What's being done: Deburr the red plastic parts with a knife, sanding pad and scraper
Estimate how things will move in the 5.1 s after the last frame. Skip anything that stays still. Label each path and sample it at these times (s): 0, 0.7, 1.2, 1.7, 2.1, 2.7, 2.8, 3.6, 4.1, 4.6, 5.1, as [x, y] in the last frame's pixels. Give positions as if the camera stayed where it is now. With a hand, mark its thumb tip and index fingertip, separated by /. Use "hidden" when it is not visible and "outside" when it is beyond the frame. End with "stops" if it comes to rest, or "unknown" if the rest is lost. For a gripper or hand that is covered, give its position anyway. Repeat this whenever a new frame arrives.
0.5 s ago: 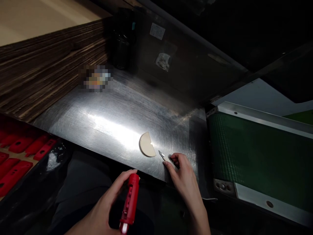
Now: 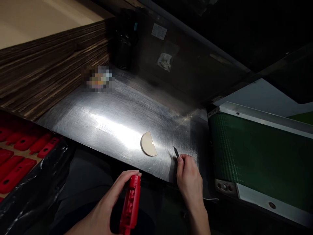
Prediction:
red plastic part: [131, 203] [131, 200] [130, 201] [131, 208] [131, 214] [132, 214] [132, 214] [132, 221] [131, 221] [130, 212] [123, 193]
white-handled deburring knife: [180, 161] [173, 159] [174, 161] [169, 185] [150, 197] [147, 193] [147, 193] hidden hidden hidden [181, 161]
left hand: outside/[133, 174] outside/[130, 170] outside/[130, 172] outside/[135, 178] outside/[137, 180] outside/[139, 183] outside/[139, 183] outside/[140, 187] outside/[141, 187] outside/[139, 180] [110, 229]/[126, 164]
right hand: [180, 156]/[178, 160] [172, 161]/[171, 150] [174, 160]/[173, 159] [168, 185]/[159, 176] [150, 196]/[144, 205] [144, 193]/[150, 210] [144, 192]/[150, 209] [145, 202]/[151, 219] [145, 201]/[151, 218] [148, 190]/[146, 205] [179, 159]/[176, 152]

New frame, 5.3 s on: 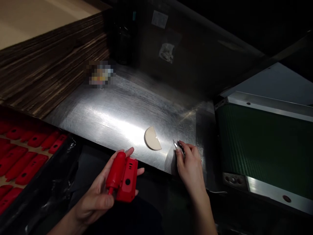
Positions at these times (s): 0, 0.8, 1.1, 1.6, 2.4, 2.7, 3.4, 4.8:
red plastic part: [122, 177] [115, 155] [116, 154] [117, 153] [117, 152] [118, 153] [117, 153] [139, 184]
white-handled deburring knife: [182, 153] [186, 159] stops
beige half-round sanding pad: [152, 139] [139, 160] [136, 164] [136, 162] [137, 163] [140, 157] [137, 162] [155, 129]
left hand: [112, 199]/[124, 152] [122, 162]/[111, 140] [127, 163]/[112, 139] [128, 163]/[112, 140] [128, 162]/[113, 140] [129, 164]/[112, 141] [128, 163]/[112, 140] [143, 193]/[142, 176]
right hand: [179, 149]/[179, 142] [137, 164]/[136, 165] [136, 168]/[133, 165] [137, 165]/[135, 164] [137, 167]/[135, 166] [140, 164]/[137, 165] [138, 164]/[136, 164] [187, 177]/[187, 183]

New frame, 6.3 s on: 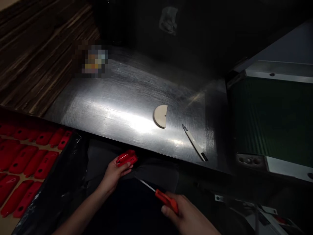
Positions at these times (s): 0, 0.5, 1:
red plastic part: [126, 159] [123, 159] [121, 167]
orange-handled scraper tool: [163, 198] [177, 193] [170, 189]
left hand: [132, 160]/[128, 155] [127, 166]/[125, 153] [112, 175]/[123, 165]
right hand: [162, 201]/[163, 204] [175, 197]/[172, 189] [170, 198]/[172, 197]

